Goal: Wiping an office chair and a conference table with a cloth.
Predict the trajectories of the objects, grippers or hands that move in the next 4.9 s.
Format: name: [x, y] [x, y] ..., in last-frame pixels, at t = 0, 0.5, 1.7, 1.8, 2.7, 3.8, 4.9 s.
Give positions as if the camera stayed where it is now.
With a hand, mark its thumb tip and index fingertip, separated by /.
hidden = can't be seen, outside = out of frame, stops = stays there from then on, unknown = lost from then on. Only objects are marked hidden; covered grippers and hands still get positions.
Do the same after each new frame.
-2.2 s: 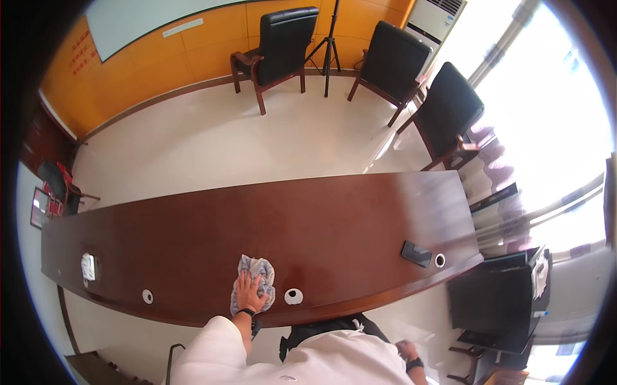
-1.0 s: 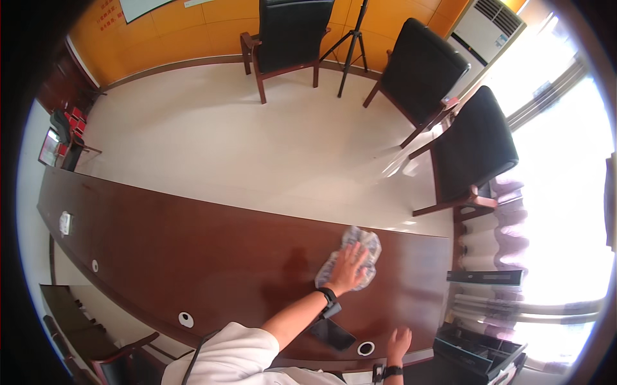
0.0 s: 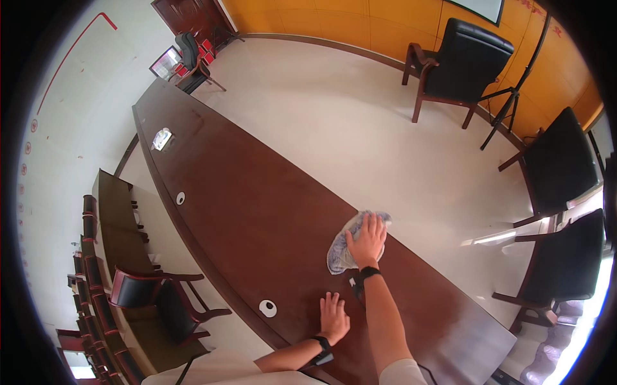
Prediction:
grey patterned cloth: [357, 241] [353, 234] [460, 337] [452, 336] outside outside [436, 310]
left hand: [346, 313]/[343, 299] [339, 316]/[338, 300] [330, 294]/[329, 281] [329, 292]/[328, 280] [337, 283]/[335, 271] stops
right hand: [348, 230]/[368, 213] [357, 221]/[369, 213] [467, 338]/[481, 341] [451, 334]/[470, 335] outside outside [425, 304]/[448, 297]

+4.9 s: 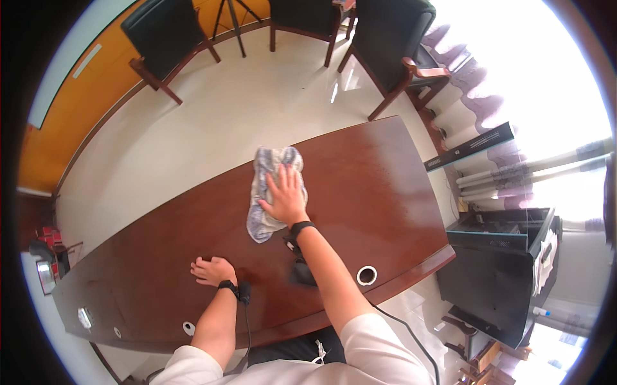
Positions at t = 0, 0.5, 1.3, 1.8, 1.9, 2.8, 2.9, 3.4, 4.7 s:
grey patterned cloth: [276, 191] [374, 204] [374, 256] [325, 259] [306, 260] [190, 299] [198, 302] [333, 254] [222, 312]
black smartphone: [303, 274] [303, 274] [319, 274] [260, 295] [239, 307] [188, 361] [186, 361] [206, 345] [200, 364]
left hand: [208, 259]/[196, 256] [238, 264]/[228, 254] [303, 275]/[311, 253] [256, 301]/[250, 280] [244, 312]/[231, 291] [208, 360]/[182, 351] [206, 360]/[180, 351] [226, 342]/[195, 332] [215, 354]/[196, 351]
right hand: [261, 199]/[269, 171] [361, 206]/[381, 189] [358, 274]/[376, 238] [309, 279]/[312, 242] [294, 274]/[299, 242] [189, 308]/[178, 290] [201, 312]/[187, 297] [331, 262]/[326, 242] [223, 329]/[214, 313]

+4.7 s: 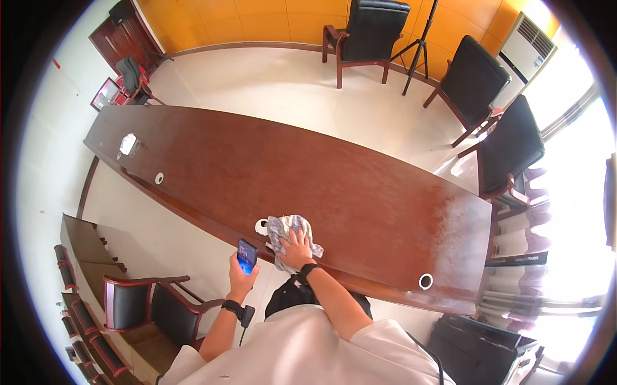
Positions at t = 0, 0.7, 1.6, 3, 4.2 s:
grey patterned cloth: [292, 241] [394, 286] [430, 253] [388, 263] [451, 286]
black smartphone: [247, 257] [259, 232] [330, 238] [334, 228] [328, 231]
left hand: [258, 263]/[241, 249] [271, 245]/[259, 227] [323, 245]/[304, 225] [336, 239]/[319, 224] [319, 247]/[305, 224]
right hand: [280, 253]/[283, 236] [383, 281]/[396, 275] [431, 244]/[439, 245] [382, 259]/[391, 251] [449, 277]/[463, 285]

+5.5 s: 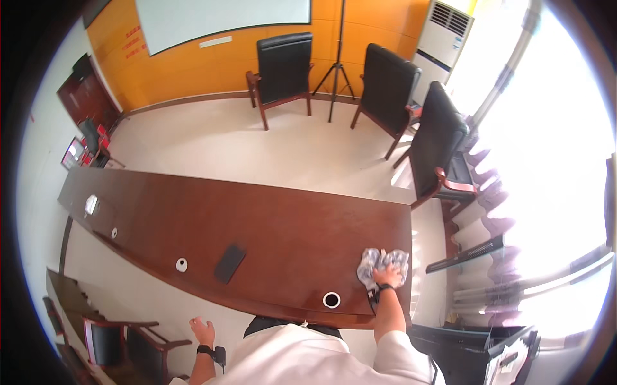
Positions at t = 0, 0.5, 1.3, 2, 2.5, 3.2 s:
grey patterned cloth: [383, 268] [352, 298] [349, 288] [378, 284] [379, 267] [382, 230]
left hand: [208, 320]/[200, 314] [305, 288]/[310, 276] [352, 298]/[342, 282] [391, 303]/[380, 276] [396, 276]/[379, 256] [397, 242]/[383, 224]
right hand: [371, 267]/[389, 260] [360, 319]/[376, 311] outside [427, 356]/[430, 353] [480, 302]/[497, 291] [499, 259]/[513, 255]

